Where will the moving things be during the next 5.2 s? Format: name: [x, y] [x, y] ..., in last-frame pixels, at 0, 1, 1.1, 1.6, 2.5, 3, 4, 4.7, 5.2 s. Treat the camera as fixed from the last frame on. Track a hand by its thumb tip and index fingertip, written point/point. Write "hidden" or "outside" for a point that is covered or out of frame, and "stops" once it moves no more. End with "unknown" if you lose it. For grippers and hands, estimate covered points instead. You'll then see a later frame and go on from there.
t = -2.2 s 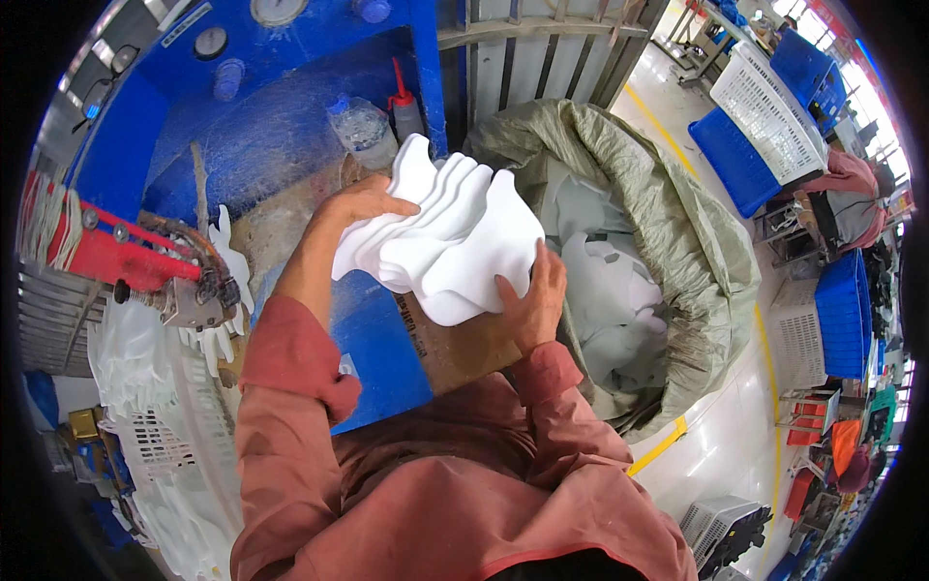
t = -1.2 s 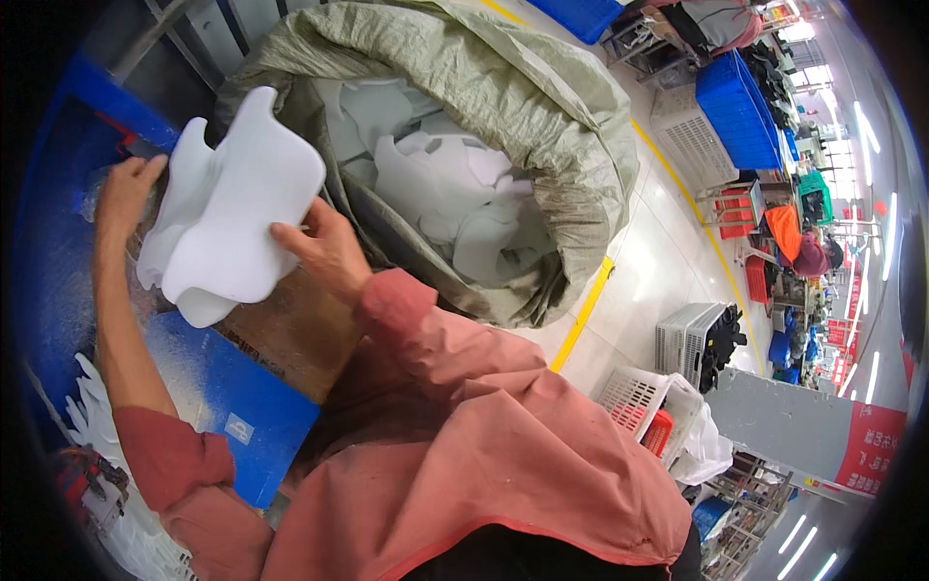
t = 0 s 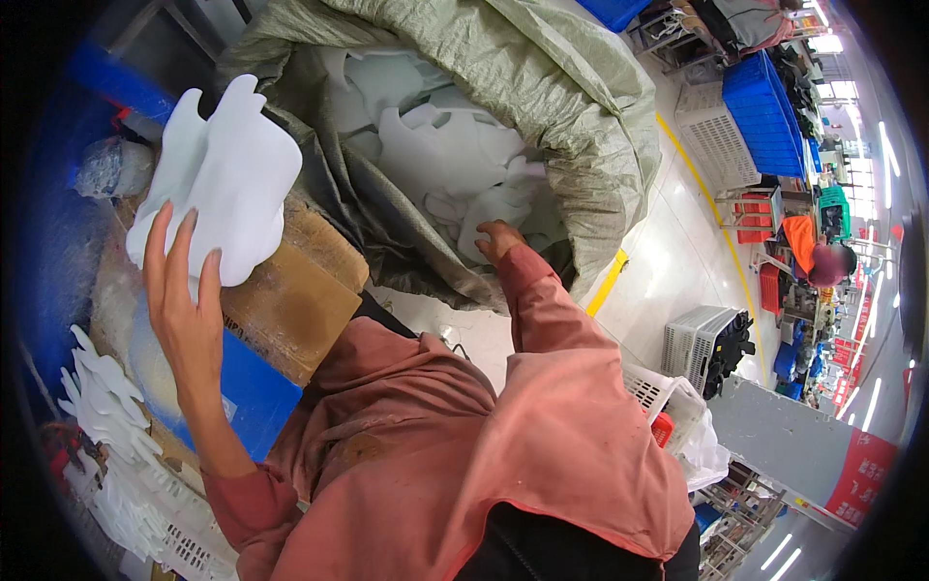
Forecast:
small bunch of white foam cutouts: [501, 208] [519, 208] [519, 208] [553, 189] [322, 367] [262, 261] [216, 206] stops
left hand: [201, 257]/[191, 216] [397, 360]/[395, 327] [401, 363]/[399, 331] [402, 389]/[396, 356] [325, 423]/[271, 363] [188, 420]/[133, 393] [349, 400]/[335, 367] [364, 380]/[356, 347] [366, 372]/[359, 343]
right hand: [477, 242]/[478, 223] [494, 244]/[493, 231] [494, 247]/[493, 233] [573, 224]/[580, 210] [342, 364]/[323, 338] [301, 265]/[297, 223] [474, 167]/[500, 144] [409, 199]/[408, 180] [442, 178]/[455, 138]

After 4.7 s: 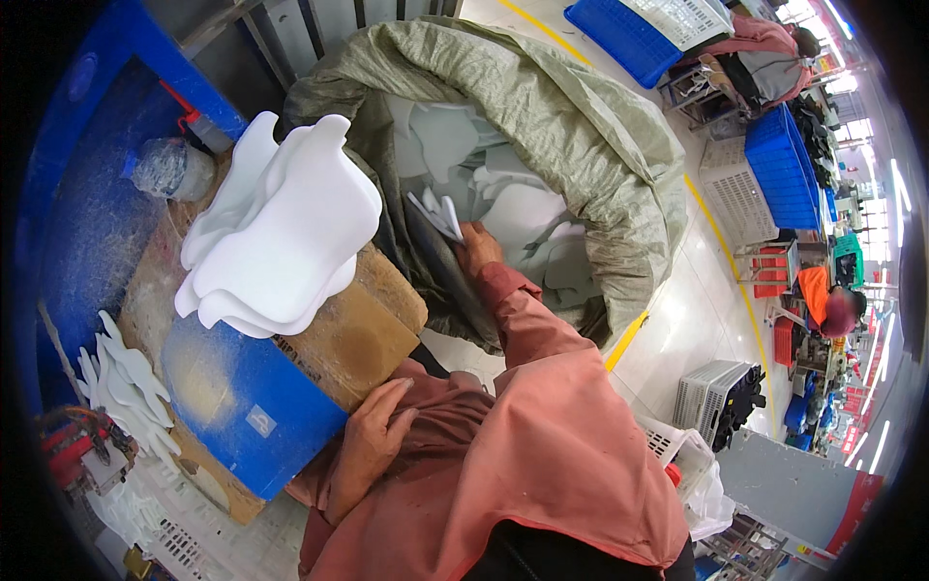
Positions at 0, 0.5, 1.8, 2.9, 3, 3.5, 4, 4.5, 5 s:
bunch of white foam cutouts: [511, 206] [486, 205] [491, 308] [562, 330] [570, 320] [400, 266] [309, 201] [314, 200] [308, 163]
left hand: [410, 412]/[405, 382] [413, 405]/[408, 378] [468, 372]/[432, 285] [294, 277]/[277, 238] [285, 282]/[269, 248] [251, 338]/[236, 307] [277, 396]/[256, 367] [294, 247]/[284, 218] [243, 248]/[236, 220]
right hand: [456, 248]/[456, 230] [488, 231]/[503, 195] [561, 325]/[545, 291] [654, 325]/[651, 258] [678, 316]/[680, 237] [591, 230]/[570, 133] [372, 141]/[384, 106] [391, 163]/[389, 108] [385, 111]/[398, 57]

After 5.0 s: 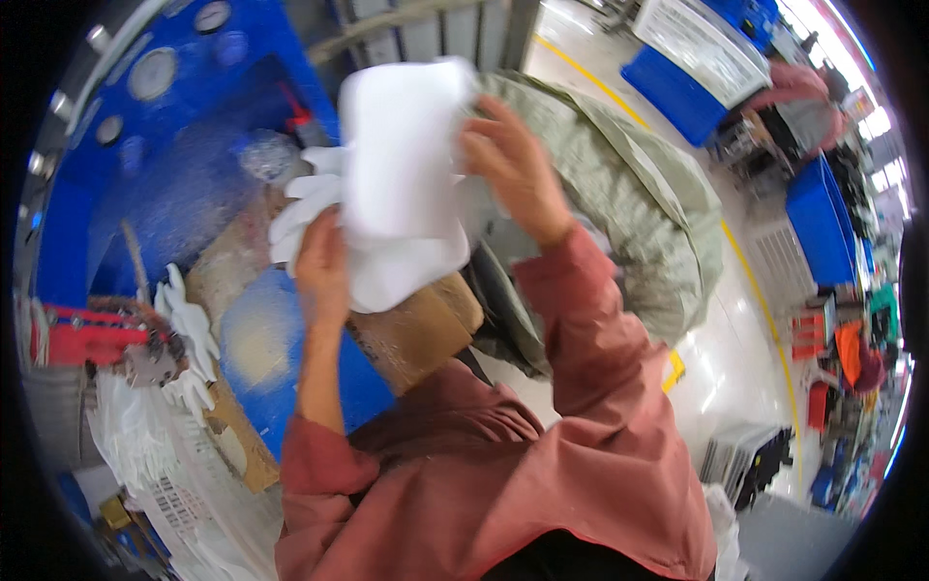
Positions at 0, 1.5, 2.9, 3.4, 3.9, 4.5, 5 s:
bunch of white foam cutouts: [404, 174] [378, 218] stops
left hand: [336, 232]/[333, 209] [452, 369]/[458, 352] [462, 400]/[467, 380] [464, 392]/[468, 375] stops
right hand: [471, 141]/[482, 102] [548, 297]/[547, 291] [554, 320]/[555, 311] [565, 302]/[556, 284] [579, 297]/[582, 265] [569, 309]/[564, 294] [573, 297]/[563, 285]

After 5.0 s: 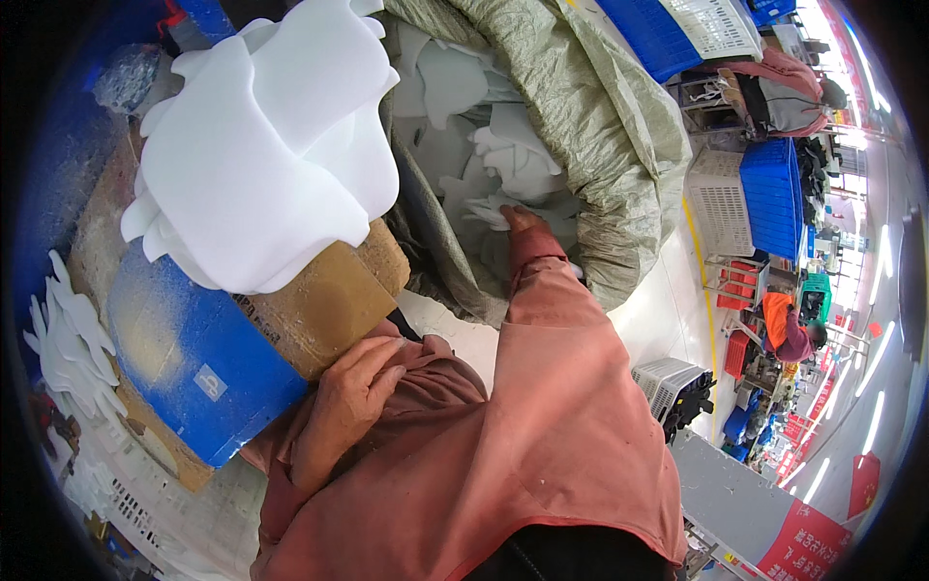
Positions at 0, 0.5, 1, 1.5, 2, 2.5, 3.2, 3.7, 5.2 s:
loose bunch of white foam cutouts: [511, 214] [550, 213] [689, 205] [213, 104] stops
wide white foam cutout: hidden hidden hidden hidden [137, 249] [159, 292] [180, 382] [196, 341] [144, 449]
left hand: [397, 368]/[397, 342] [399, 405]/[401, 376] [398, 424]/[403, 398] [362, 426]/[359, 397] [224, 396]/[218, 370] [248, 418]/[241, 392] [238, 449]/[227, 425] [246, 420]/[238, 398] [137, 490]/[118, 469]
right hand: [510, 225]/[498, 209] [579, 228]/[587, 203] [720, 228]/[725, 194] [336, 62]/[315, 65] [295, 243]/[298, 197] [164, 248]/[164, 221] [215, 357]/[211, 333] [227, 352]/[209, 309] [128, 416]/[115, 400]

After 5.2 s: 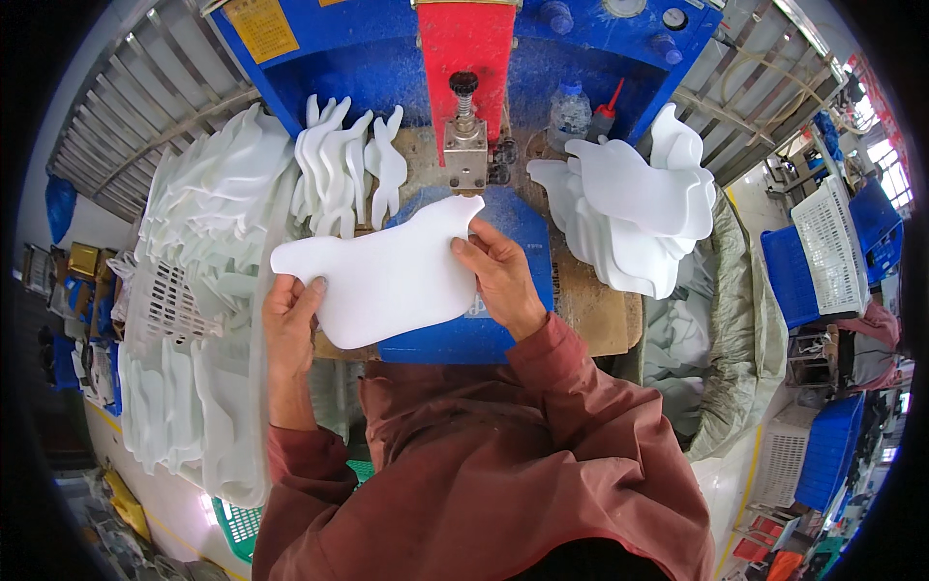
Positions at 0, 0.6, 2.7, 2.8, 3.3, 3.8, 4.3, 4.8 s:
wide white foam cutout: [386, 276] [411, 268] [533, 261] [541, 265] [546, 288] [490, 331] [498, 325] [482, 329]
narrow curved white foam strip: hidden hidden hidden hidden hidden hidden [389, 159] [360, 171]
left hand: [319, 284]/[315, 255] [339, 268]/[344, 245] [460, 243]/[464, 219] [471, 245]/[476, 224] [467, 272]/[473, 260] [399, 219]/[384, 190] [390, 205]/[383, 184] [377, 249]/[376, 235]
right hand: [457, 243]/[448, 227] [482, 233]/[473, 209] [607, 245]/[604, 226] [615, 250]/[612, 231] [617, 286]/[614, 264] [540, 322]/[548, 320] [551, 319]/[559, 322] [564, 295]/[564, 287]

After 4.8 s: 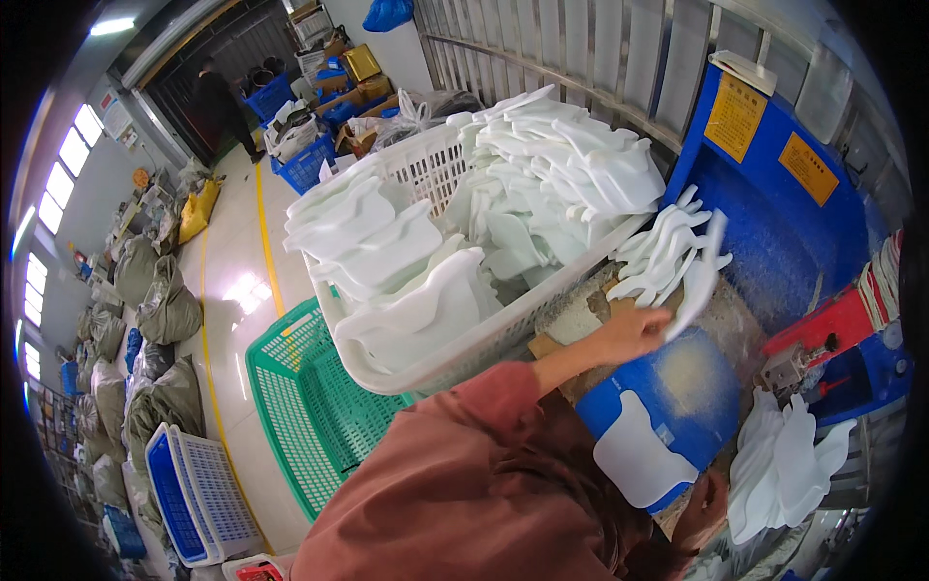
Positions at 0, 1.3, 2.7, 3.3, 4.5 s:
wide white foam cutout: [639, 456] [639, 456] [613, 452] [615, 449] [623, 468]
narrow curved white foam strip: [698, 283] [628, 470] [640, 426] [641, 424] [647, 451]
left hand: [657, 341]/[663, 331] [600, 441]/[605, 431] [615, 398]/[620, 387] [630, 393]/[637, 385] [628, 431]/[638, 420]
right hand: [704, 484]/[708, 478] [617, 496]/[646, 459] [629, 448]/[647, 428] [632, 443]/[643, 426] [677, 469]/[682, 463]

